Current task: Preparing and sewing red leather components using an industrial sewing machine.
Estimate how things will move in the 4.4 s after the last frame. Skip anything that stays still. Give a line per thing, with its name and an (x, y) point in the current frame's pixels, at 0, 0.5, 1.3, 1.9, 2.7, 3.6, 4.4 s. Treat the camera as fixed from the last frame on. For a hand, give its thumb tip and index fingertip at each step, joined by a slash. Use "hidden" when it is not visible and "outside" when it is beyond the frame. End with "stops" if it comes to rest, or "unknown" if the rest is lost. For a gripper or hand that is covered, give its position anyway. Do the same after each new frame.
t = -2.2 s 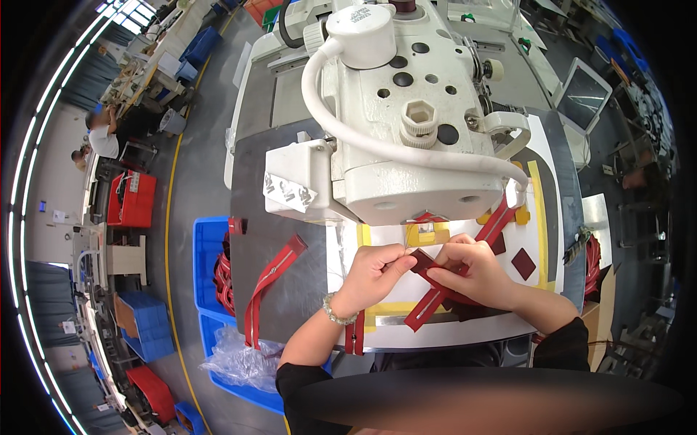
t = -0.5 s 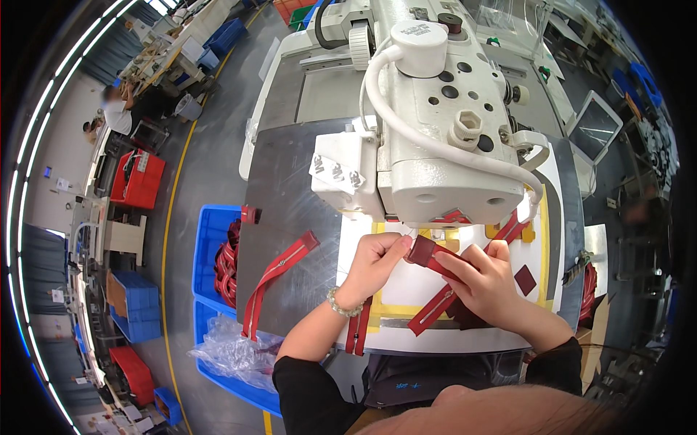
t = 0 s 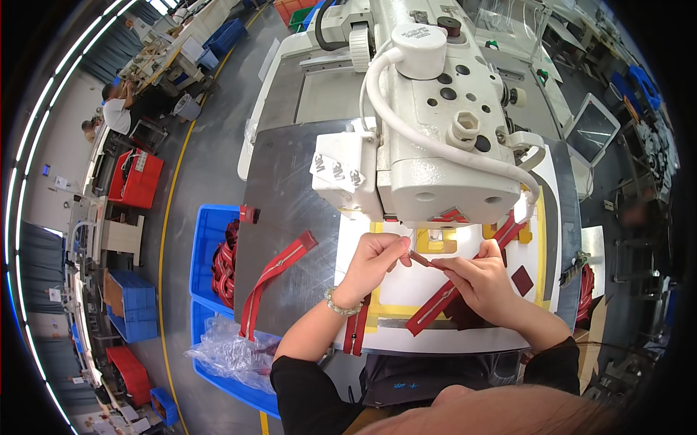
red zipper with leather end tab: (441, 268) (423, 270) (318, 289) (295, 242) stops
red zipper with leather end tab: (268, 273) (268, 273) (270, 271) (249, 258) (251, 247) hidden (134, 274)
red zipper with leather end tab: (355, 330) (355, 330) (355, 330) hidden hidden hidden (145, 309)
left hand: (407, 240)/(405, 264) (387, 224)/(383, 236) (308, 305)/(267, 261) (268, 248)/(239, 200) (247, 244)/(254, 238) (245, 179)/(248, 172) (122, 255)/(109, 260)
right hand: (448, 272)/(438, 264) (451, 325)/(431, 288) (437, 369)/(408, 346) (462, 343)/(441, 318) (525, 287)/(520, 270) (535, 281)/(530, 272) (541, 271)/(535, 265)

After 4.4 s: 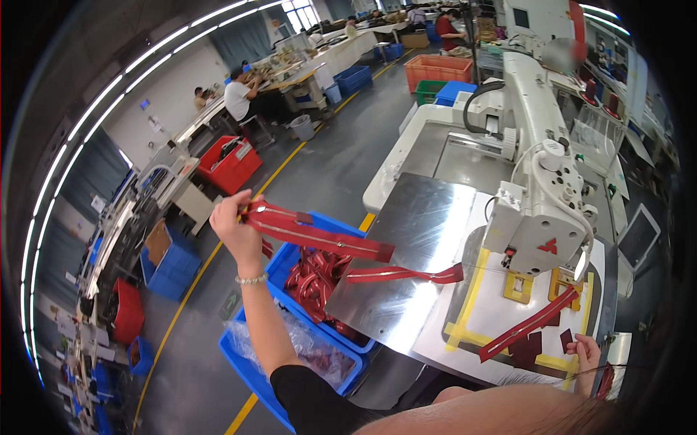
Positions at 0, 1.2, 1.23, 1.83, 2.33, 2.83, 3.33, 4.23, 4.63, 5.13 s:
red zipper with leather end tab: (285, 216) (359, 265) stops
red zipper with leather end tab: (321, 239) (356, 281) stops
dark red leather patch: hidden hidden hidden (523, 353) (523, 353) (523, 353) (526, 322) (523, 316) stops
left hand: (262, 199)/(249, 195) (334, 337)/(333, 331) (333, 331)/(331, 324) (287, 295)/(285, 288) (498, 360)/(512, 341) (505, 364)/(522, 346) (510, 335)/(527, 331) (518, 321)/(520, 317) (515, 317)/(511, 317) (517, 315)/(511, 315)
right hand: (579, 342)/(576, 338) (575, 354)/(571, 348) (575, 354)/(571, 349) (578, 354)/(576, 348) (538, 350)/(543, 338) (542, 345)/(544, 339) (529, 318)/(525, 321) (527, 321)/(527, 318) (522, 324)/(522, 318) (522, 321)/(522, 320)

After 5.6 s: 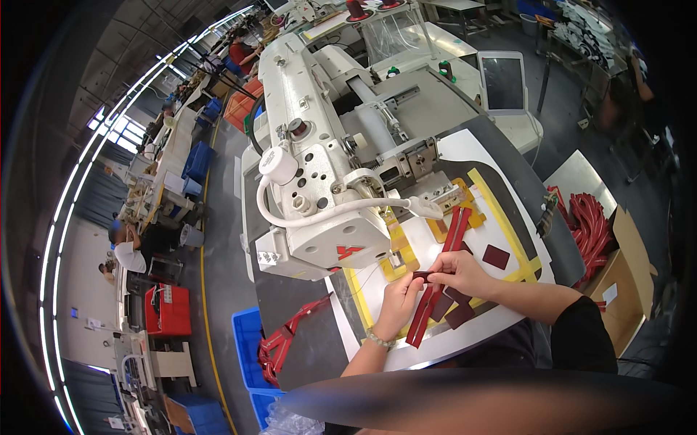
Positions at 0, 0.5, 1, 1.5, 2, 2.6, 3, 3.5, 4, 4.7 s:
dark red leather patch: (423, 275) (421, 274) (424, 287) (420, 277) (421, 282) (421, 282) (421, 281) (418, 284) (418, 284) (408, 259)
left hand: (420, 278)/(421, 281) (420, 277)/(423, 275) (423, 288)/(422, 293) (423, 283)/(425, 290) (416, 281)/(416, 284) (419, 283)/(413, 290) (421, 283)/(414, 290) (419, 285)/(418, 288) (421, 285)/(414, 292) (390, 290)/(385, 275)
right hand: (431, 279)/(431, 279) (428, 279)/(427, 279) (432, 291)/(434, 287) (426, 281)/(430, 284) (426, 286)/(431, 288) (426, 287)/(431, 289) (426, 286)/(429, 288) (426, 290)/(430, 292) (425, 290)/(430, 292) (411, 260)/(420, 262)

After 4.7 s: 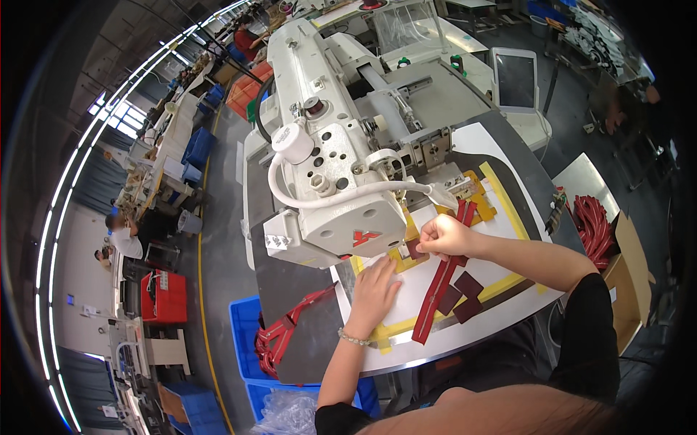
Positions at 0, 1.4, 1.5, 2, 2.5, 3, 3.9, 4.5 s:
left hand: (397, 281)/(392, 265) (408, 272)/(406, 253) (408, 273)/(404, 253) (403, 281)/(399, 265) (402, 282)/(397, 270) (403, 278)/(398, 268) (405, 294)/(398, 284) (410, 294)/(403, 295)
right hand: (419, 250)/(428, 253) (423, 252)/(426, 250) (427, 254)/(428, 250) (434, 258)/(416, 253) (430, 260)/(415, 254) (431, 259)/(415, 253) (435, 261)/(419, 254) (407, 377)/(384, 358)

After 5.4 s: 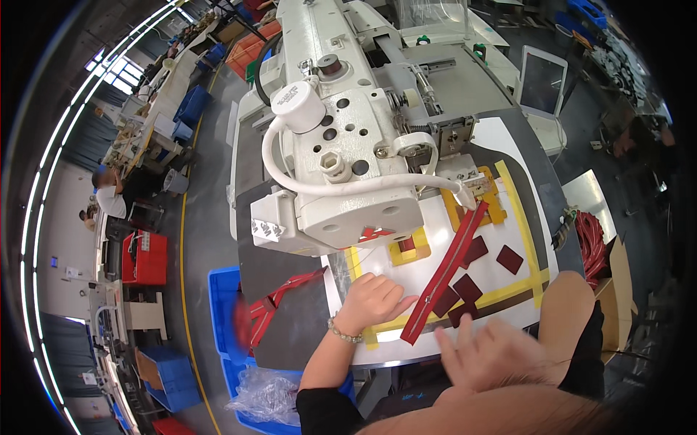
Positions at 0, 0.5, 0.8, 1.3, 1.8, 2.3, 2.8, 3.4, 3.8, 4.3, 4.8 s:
long red zipper: (445, 272) (450, 268) (446, 260) (464, 226) (465, 226) (463, 224) (464, 223) (458, 226) stops
left hand: (415, 299)/(392, 299) (428, 311)/(418, 300) (416, 298)/(413, 289) (429, 275)/(434, 252) (456, 297)/(450, 257) (455, 292)/(444, 252) (449, 294)/(438, 253) (444, 286)/(440, 258) (447, 286)/(447, 259) (451, 290)/(446, 256) (450, 293)/(442, 256)
right hand: (458, 345)/(443, 323) (482, 232)/(472, 221) (480, 230)/(478, 221) (517, 202)/(508, 196) (519, 204)/(513, 200) (518, 205)/(512, 199) (515, 212)/(509, 202) (499, 229)/(494, 218) (495, 217)/(496, 217) (495, 194)/(489, 200) (487, 206)/(484, 209)

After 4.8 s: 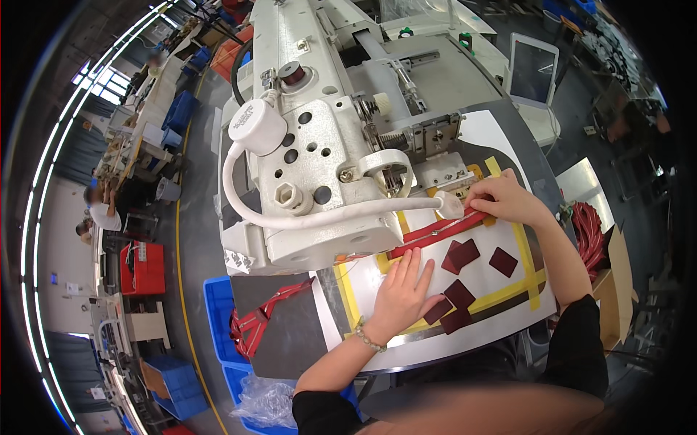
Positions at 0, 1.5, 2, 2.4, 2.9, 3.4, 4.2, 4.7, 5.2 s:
long red zipper: (444, 228) (459, 223) (465, 222) (468, 223) (470, 221) (480, 217) (496, 208) (504, 204) (516, 197)
left hand: (440, 298)/(430, 261) (307, 425)/(312, 421) (428, 335)/(426, 321) (429, 305)/(422, 280) (429, 304)/(421, 278) (427, 304)/(421, 279) (426, 299)/(422, 277) (432, 301)/(425, 275) (431, 297)/(422, 268)
right hand: (475, 206)/(472, 209) (438, 254)/(428, 248) (437, 253)/(419, 247) (439, 256)/(418, 249) (442, 256)/(427, 250) (444, 256)/(425, 247) (447, 250)/(443, 237) (445, 244)/(446, 240) (445, 243)/(445, 239)

